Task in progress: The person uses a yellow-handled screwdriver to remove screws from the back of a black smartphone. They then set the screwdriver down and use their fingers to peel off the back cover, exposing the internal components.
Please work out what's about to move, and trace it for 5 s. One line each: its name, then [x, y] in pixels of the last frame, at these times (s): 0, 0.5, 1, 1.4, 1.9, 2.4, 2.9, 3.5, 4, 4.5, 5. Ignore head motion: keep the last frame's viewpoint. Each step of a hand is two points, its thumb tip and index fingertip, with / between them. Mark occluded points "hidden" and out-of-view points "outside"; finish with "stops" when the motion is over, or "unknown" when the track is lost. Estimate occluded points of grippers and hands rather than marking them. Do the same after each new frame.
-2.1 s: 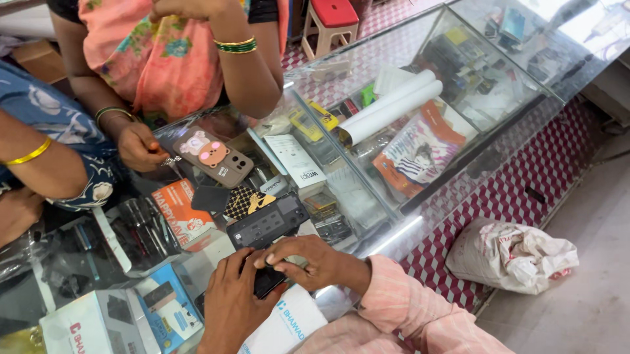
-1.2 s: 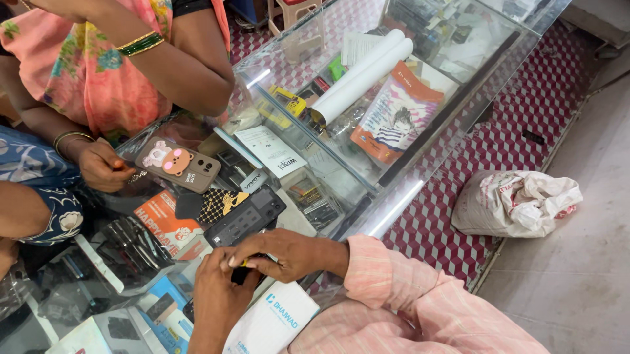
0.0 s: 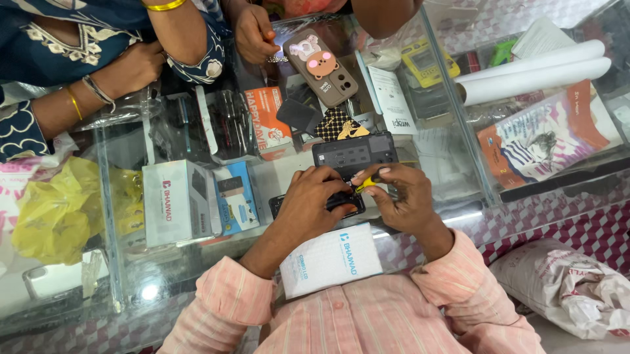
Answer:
yellow-handled screwdriver: [367, 183] [367, 182] [381, 177] [372, 172] [363, 180] [367, 176] [361, 174] [366, 173] [368, 169] [379, 167] [381, 172]
left hand: [352, 212]/[350, 193] [340, 202]/[346, 193] [354, 197]/[353, 189] [335, 168]/[339, 160] [349, 204]/[346, 181] [350, 205]/[349, 182] [352, 203]/[349, 184] [353, 201]/[344, 183] [354, 200]/[348, 181] [351, 195]/[351, 184] [349, 194]/[348, 183]
right hand: [368, 187]/[381, 169] [368, 186]/[381, 168] [381, 182]/[403, 166] [371, 176]/[387, 159] [360, 184]/[375, 171] [364, 189]/[378, 165] [367, 183]/[377, 164] [367, 183]/[383, 163] [368, 180]/[379, 158] [378, 170]/[399, 153] [380, 176]/[397, 157]

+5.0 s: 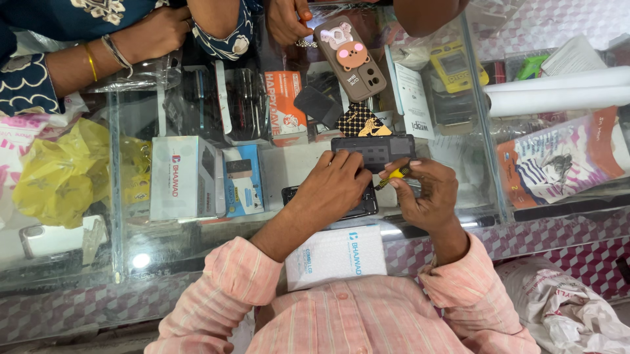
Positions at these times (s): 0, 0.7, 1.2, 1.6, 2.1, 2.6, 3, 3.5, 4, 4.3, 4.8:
yellow-handled screwdriver: [396, 174] [395, 176] [392, 178] [387, 184] [381, 181] [389, 181] [365, 177] [372, 185] [378, 179] [377, 180] [378, 175]
black smartphone with exposed internals: [330, 202] [330, 202] [330, 202] [331, 202] [324, 204] [329, 205] [314, 201] [320, 204] stops
left hand: [358, 192]/[359, 181] [353, 163]/[351, 152] [360, 170]/[354, 159] [352, 228]/[354, 174] [343, 230]/[346, 182] [350, 227]/[352, 182] [331, 225]/[332, 179] [339, 227]/[340, 181] [359, 214]/[355, 179] [358, 215]/[355, 181] [354, 210]/[352, 183]
right hand: [394, 178]/[415, 162] [388, 179]/[411, 165] [387, 182]/[406, 168] [389, 187]/[408, 175] [380, 188]/[402, 171] [384, 187]/[409, 171] [359, 183]/[378, 169] [372, 190]/[385, 177] [378, 185]/[398, 170] [377, 183]/[396, 166] [368, 195]/[392, 166]

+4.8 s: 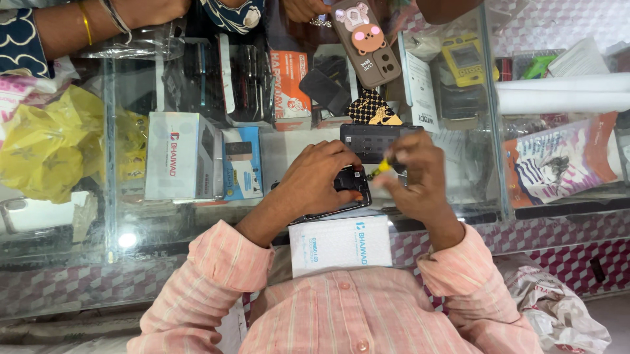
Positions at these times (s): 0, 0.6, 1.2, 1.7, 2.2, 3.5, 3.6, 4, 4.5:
yellow-handled screwdriver: [385, 165] [396, 161] [376, 154] [366, 160] [362, 161] [366, 156] [370, 157] [348, 163] [349, 161]
black smartphone with exposed internals: [324, 194] [324, 195] [323, 194] [324, 195] [325, 193] [324, 194] [323, 194] [311, 199] [302, 195]
left hand: [356, 200]/[355, 172] [355, 185]/[356, 167] [352, 141]/[354, 135] [348, 214]/[346, 166] [353, 197]/[349, 164] [350, 191]/[349, 166] [351, 189]/[349, 164] [338, 178]/[332, 165] [323, 171]/[320, 160]
right hand: [373, 185]/[400, 157] [394, 168]/[422, 150] [374, 159]/[397, 142] [362, 168]/[382, 152] [359, 167]/[376, 151] [368, 166]/[381, 150] [368, 163]/[387, 147] [348, 169]/[357, 154] [330, 172]/[333, 159]

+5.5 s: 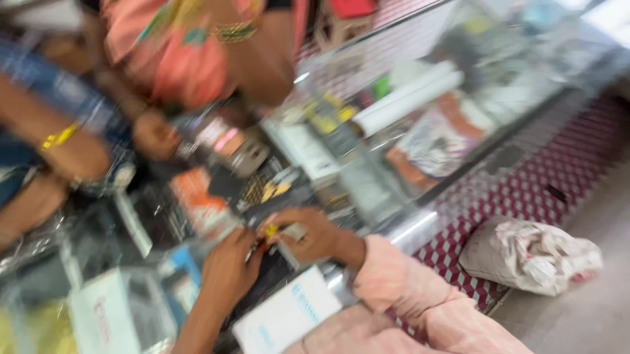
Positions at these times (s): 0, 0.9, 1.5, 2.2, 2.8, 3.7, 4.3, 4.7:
yellow-handled screwdriver: [271, 231] [294, 218] [297, 222] [293, 225] [286, 233] [295, 219] [280, 223] [282, 223]
black smartphone with exposed internals: [246, 285] [265, 276] [269, 274] [270, 274] [266, 278] [267, 277] [258, 287] [254, 287]
left hand: [264, 249]/[261, 240] [304, 285]/[278, 239] [306, 282]/[280, 238] [302, 257]/[287, 227] [292, 254]/[284, 236] [294, 250]/[287, 234] [271, 254]/[270, 245] [270, 253]/[267, 240]
right hand: [272, 236]/[267, 220] [291, 222]/[295, 201] [302, 225]/[303, 210] [300, 225]/[298, 210] [293, 231]/[290, 215] [301, 221]/[301, 203] [284, 226]/[284, 210] [286, 225]/[283, 209]

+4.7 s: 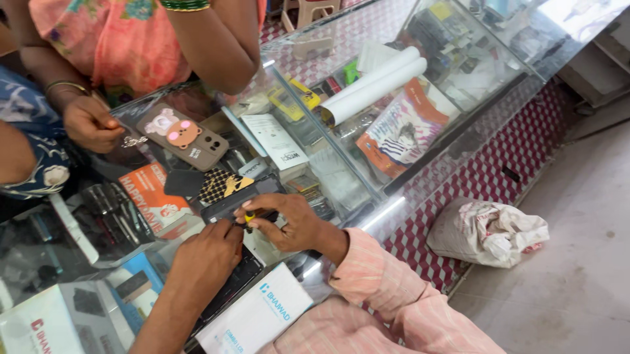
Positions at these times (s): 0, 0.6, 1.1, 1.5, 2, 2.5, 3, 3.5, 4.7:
yellow-handled screwdriver: [248, 218] [266, 210] [267, 212] [269, 210] [271, 208] [266, 210] [265, 210] [254, 217] [265, 211]
black smartphone with exposed internals: [222, 287] [232, 281] [232, 282] [235, 282] [237, 278] stops
left hand: [238, 250]/[235, 236] [246, 243]/[243, 234] [249, 242]/[246, 239] [250, 243]/[249, 239] [253, 238]/[252, 233] [251, 246]/[249, 235] [261, 252]/[252, 235] stops
right hand: [252, 221]/[249, 204] [271, 212]/[268, 193] [271, 209]/[269, 191] [271, 209]/[271, 190] [273, 206]/[273, 186] [270, 210]/[272, 190] [271, 210]/[273, 189] [255, 230]/[260, 204] [269, 216]/[275, 193]

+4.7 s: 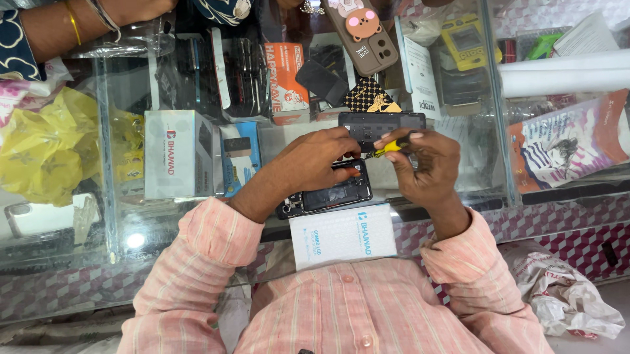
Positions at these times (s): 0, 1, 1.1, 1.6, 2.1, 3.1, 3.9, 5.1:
yellow-handled screwdriver: [391, 147] [396, 171] [392, 174] [384, 175] [380, 181] [380, 176] [384, 167] [386, 173]
left hand: [356, 177]/[354, 156] [347, 143]/[350, 139] [353, 154]/[352, 142] [356, 212]/[362, 167] [356, 211]/[361, 169] [359, 202]/[365, 165] [362, 198]/[363, 162] [360, 204]/[362, 175]
right hand: [388, 154]/[415, 135] [395, 174]/[421, 161] [392, 178]/[416, 168] [384, 191]/[406, 170] [384, 187]/[395, 175] [377, 194]/[399, 173] [379, 176]/[404, 157] [379, 182]/[405, 166]

